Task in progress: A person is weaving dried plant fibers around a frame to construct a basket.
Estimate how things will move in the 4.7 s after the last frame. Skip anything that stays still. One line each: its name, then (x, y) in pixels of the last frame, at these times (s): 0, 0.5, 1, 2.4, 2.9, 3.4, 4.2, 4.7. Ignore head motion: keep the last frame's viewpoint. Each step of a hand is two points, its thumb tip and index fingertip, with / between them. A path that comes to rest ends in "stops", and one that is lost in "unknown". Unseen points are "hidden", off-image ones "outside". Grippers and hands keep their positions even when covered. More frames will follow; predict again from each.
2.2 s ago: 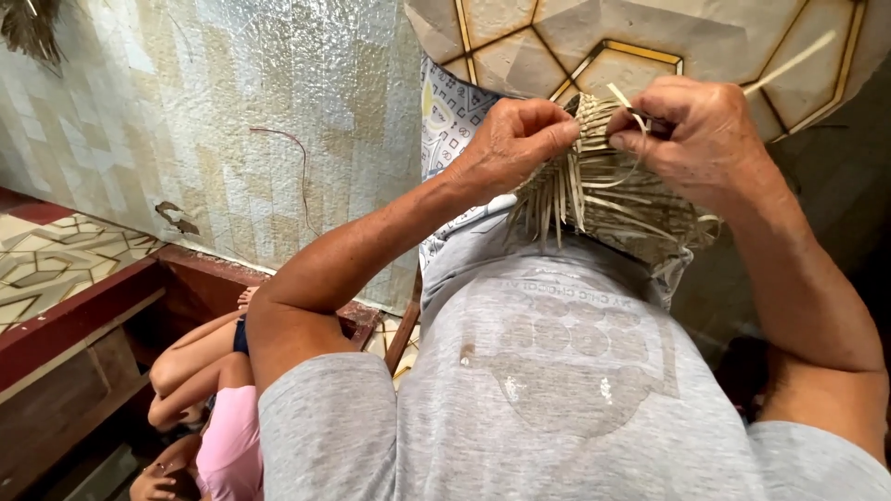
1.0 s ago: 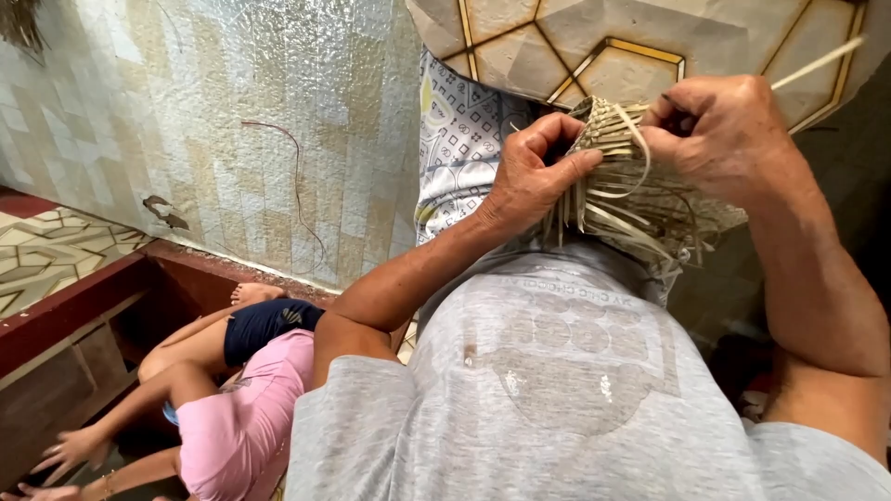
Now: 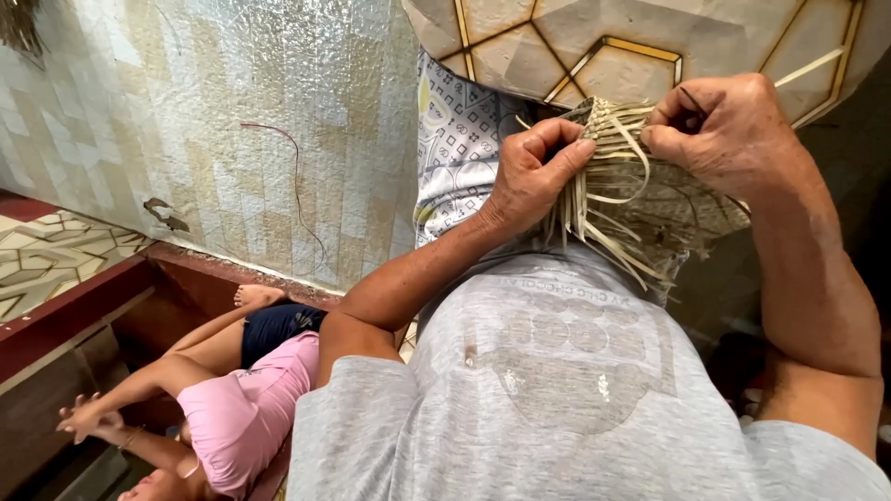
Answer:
metal weaving tool with wooden handle: (693, 106) (773, 118) (878, 134) (813, 155) (802, 134) (794, 136) (774, 108) (784, 102)
long pale fiber strip: (782, 81) (749, 112) (803, 36) (770, 93) (758, 76) (752, 80) (639, 134) (775, 57)
left hand: (588, 150)/(592, 150) (579, 120)/(587, 150) (575, 147)/(590, 136) (588, 149)/(598, 145) (586, 150)/(602, 128) (589, 164)/(591, 107) (590, 137)/(584, 103) (602, 125)/(603, 87)
right hand: (650, 137)/(657, 137) (758, 43)/(748, 54) (702, 112)/(673, 110) (652, 139)/(623, 146) (653, 143)/(626, 135) (638, 139)/(623, 134) (619, 118)/(597, 102) (605, 108)/(615, 106)

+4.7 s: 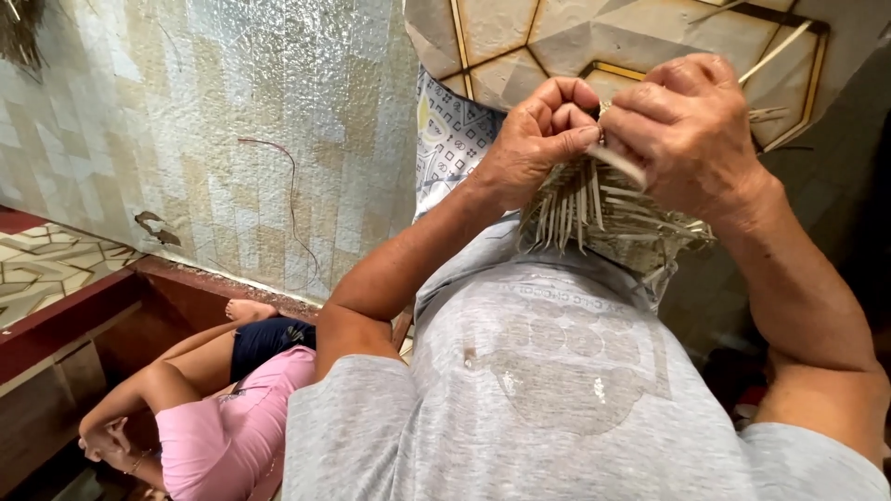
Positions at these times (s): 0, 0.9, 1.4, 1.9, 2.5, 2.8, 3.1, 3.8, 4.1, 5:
metal weaving tool with wooden handle: (759, 116) (745, 88) (749, 118) (744, 120) (753, 116) (757, 115) (763, 116) (636, 128) (628, 131) (622, 135)
long pale fiber strip: (749, 75) (708, 56) (718, 71) (706, 83) (704, 77) (703, 76) (704, 74) (688, 79) (683, 82) (687, 88)
left hand: (594, 136)/(594, 102) (588, 119)/(588, 105) (560, 111)/(552, 115) (552, 138)/(543, 143) (553, 143)/(546, 152) (555, 144)/(546, 152) (556, 144)/(545, 153) (567, 140)/(567, 146) (564, 121)/(554, 156) (555, 164)/(580, 144)
right hand: (597, 120)/(606, 118) (606, 114)/(606, 100) (612, 137)/(602, 121) (636, 138)/(592, 130) (651, 139)/(594, 141) (659, 138)/(595, 140) (659, 135)/(596, 141) (601, 145)/(601, 135) (596, 150)/(598, 137) (592, 144)/(599, 129)

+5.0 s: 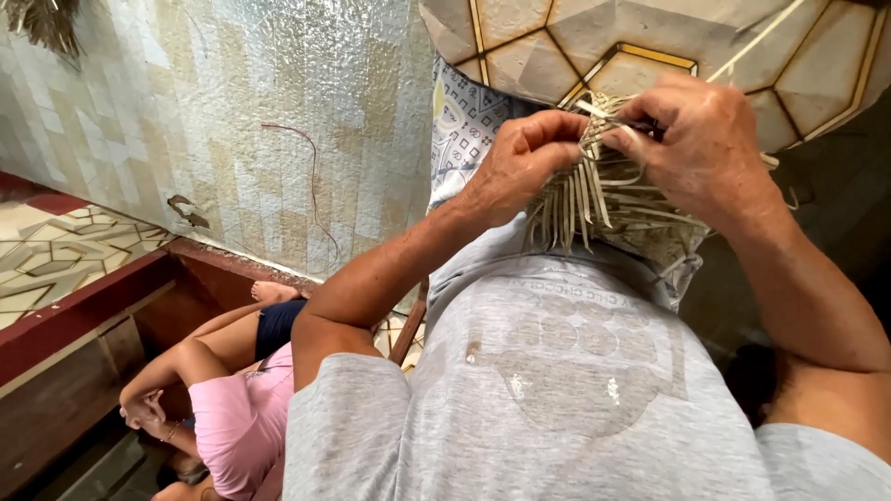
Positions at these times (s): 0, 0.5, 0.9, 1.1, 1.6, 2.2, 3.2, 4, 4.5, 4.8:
partly woven fiber basket: (620, 188) (614, 190) (618, 193) (619, 200) (639, 188) (647, 183) stops
metal weaving tool with wooden handle: (643, 127) (643, 135) (647, 131) (631, 153) hidden hidden hidden (847, 168) (855, 155) (830, 149)
long pale fiber strip: (717, 75) (705, 80) (715, 75) (711, 84) (763, 82) (777, 77) (793, 86) (776, 84) (791, 93) (775, 89)
left hand: (570, 157)/(597, 135) (581, 148)/(590, 138) (606, 168)/(603, 128) (598, 172)/(598, 129) (612, 173)/(606, 153) (602, 163)/(603, 160) (591, 144)/(620, 139) (605, 149)/(617, 143) stops
right hand: (610, 135)/(619, 119) (613, 157)/(613, 132) (613, 127)/(617, 128) (612, 127)/(617, 139) (658, 136)/(673, 147) (685, 131)/(689, 131) (743, 161)/(723, 152) (702, 152)/(654, 140) (694, 151)/(651, 139) (678, 150)/(650, 142)

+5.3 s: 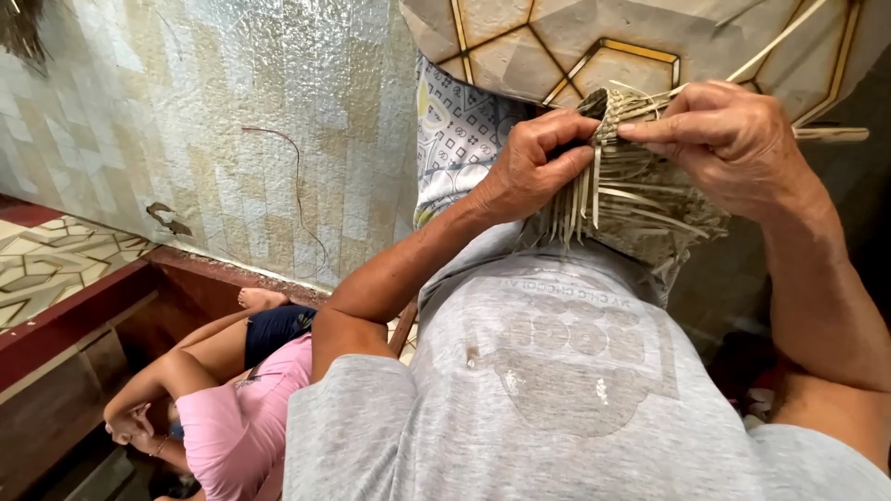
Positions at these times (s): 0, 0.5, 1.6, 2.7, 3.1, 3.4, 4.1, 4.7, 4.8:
partly woven fiber basket: (633, 178) (629, 181) (623, 183) (625, 174) (616, 166) (600, 168) (598, 177) stops
metal weaving tool with wooden handle: (802, 134) (794, 137) (798, 115) (781, 87) (778, 85) (768, 108) (756, 115) (767, 125) (766, 124)
long pale fiber strip: (735, 75) (732, 75) (749, 52) (718, 41) (703, 35) (683, 55) (673, 66) stops
left hand: (588, 154)/(612, 136) (604, 156)/(611, 125) (612, 116)/(618, 66) (609, 107)/(609, 92) (574, 94)/(568, 98) (552, 122)/(552, 119) (539, 147)/(531, 151) (546, 151)/(538, 154) (547, 150)/(539, 153)
right hand: (657, 146)/(630, 133) (649, 144)/(625, 126) (641, 105)/(637, 104) (623, 106)/(623, 93) (646, 118)/(645, 94) (643, 133)/(613, 116) (623, 145)/(590, 140) (648, 144)/(589, 146) (649, 145)/(589, 146)

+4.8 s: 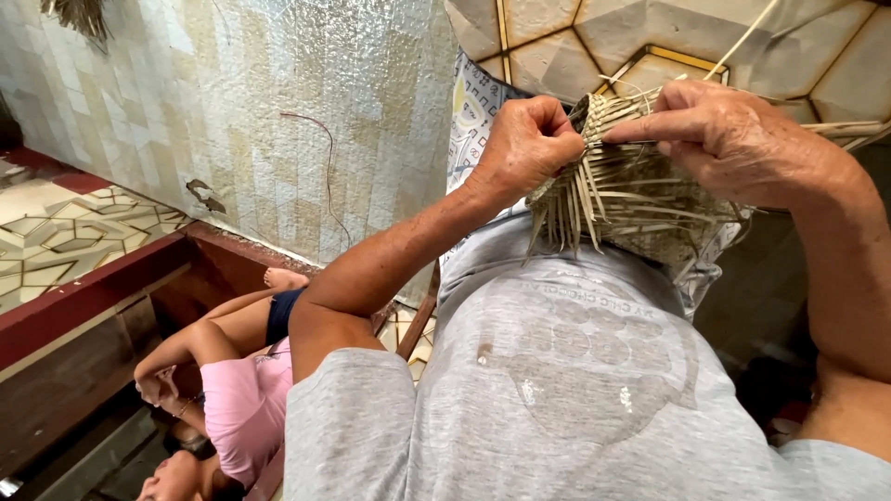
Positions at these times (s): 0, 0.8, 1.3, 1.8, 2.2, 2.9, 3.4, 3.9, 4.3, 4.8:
partly woven fiber basket: (626, 181) (634, 181) (637, 179) (626, 188) (622, 189) (609, 195) (629, 181) (620, 188) (618, 193) (624, 195)
metal weaving tool with wooden handle: (810, 131) (827, 113) (712, 117) (646, 136) (645, 132) (750, 136) (694, 131) (652, 141) (633, 152) (644, 137)
long pale fiber strip: (713, 72) (725, 66) (745, 43) (709, 73) (708, 74) (712, 84) (741, 67) (725, 83) (728, 89) (736, 83)
left hand: (574, 147)/(566, 150) (582, 147)/(572, 153) (589, 142)/(573, 149) (591, 144)/(585, 138) (575, 135)/(586, 135) (594, 139)/(597, 140) (589, 141)/(595, 145) (592, 153)/(595, 149) (601, 156)/(601, 152) (605, 170)/(608, 148)
right hand: (682, 148)/(619, 145) (702, 142)/(627, 145) (671, 135)/(667, 118) (624, 150)/(618, 134) (624, 144)/(617, 129) (622, 135)/(631, 146) (656, 129)/(651, 121) (628, 157)/(629, 138) (620, 153)/(624, 147) (630, 138)/(631, 131)

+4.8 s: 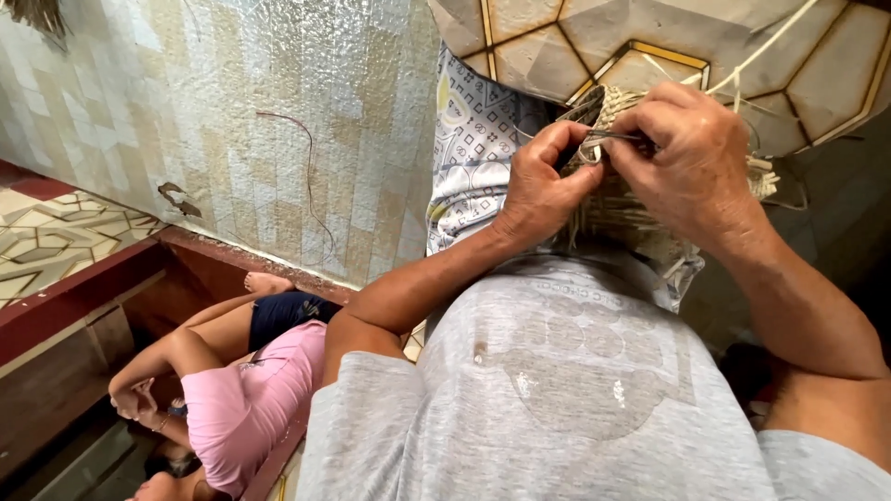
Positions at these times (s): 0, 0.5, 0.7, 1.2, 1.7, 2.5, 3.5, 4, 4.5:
partly woven fiber basket: (615, 195) (629, 180) (632, 176) (637, 177) (634, 177) (624, 176) stops
metal weaving tool with wooden handle: (633, 138) (665, 119) (672, 114) (681, 107) (679, 111) (687, 108) (678, 109) (678, 112) (667, 113)
long pale fiber strip: (721, 84) (730, 68) (731, 66) (731, 60) (730, 69) (723, 71) stops
left hand: (596, 171)/(598, 148) (604, 165)/(597, 146) (602, 161)/(595, 147) (595, 158)/(597, 144) (577, 129)/(567, 170) (587, 138)/(584, 128) (585, 104)/(619, 107) (587, 105)/(595, 105) (593, 129)/(578, 128)
right hand: (619, 139)/(621, 131) (660, 128)/(661, 126) (671, 128)/(673, 129) (677, 123)/(682, 120) (665, 135)/(670, 130) (673, 137)/(673, 138) (664, 136)/(668, 134) stops

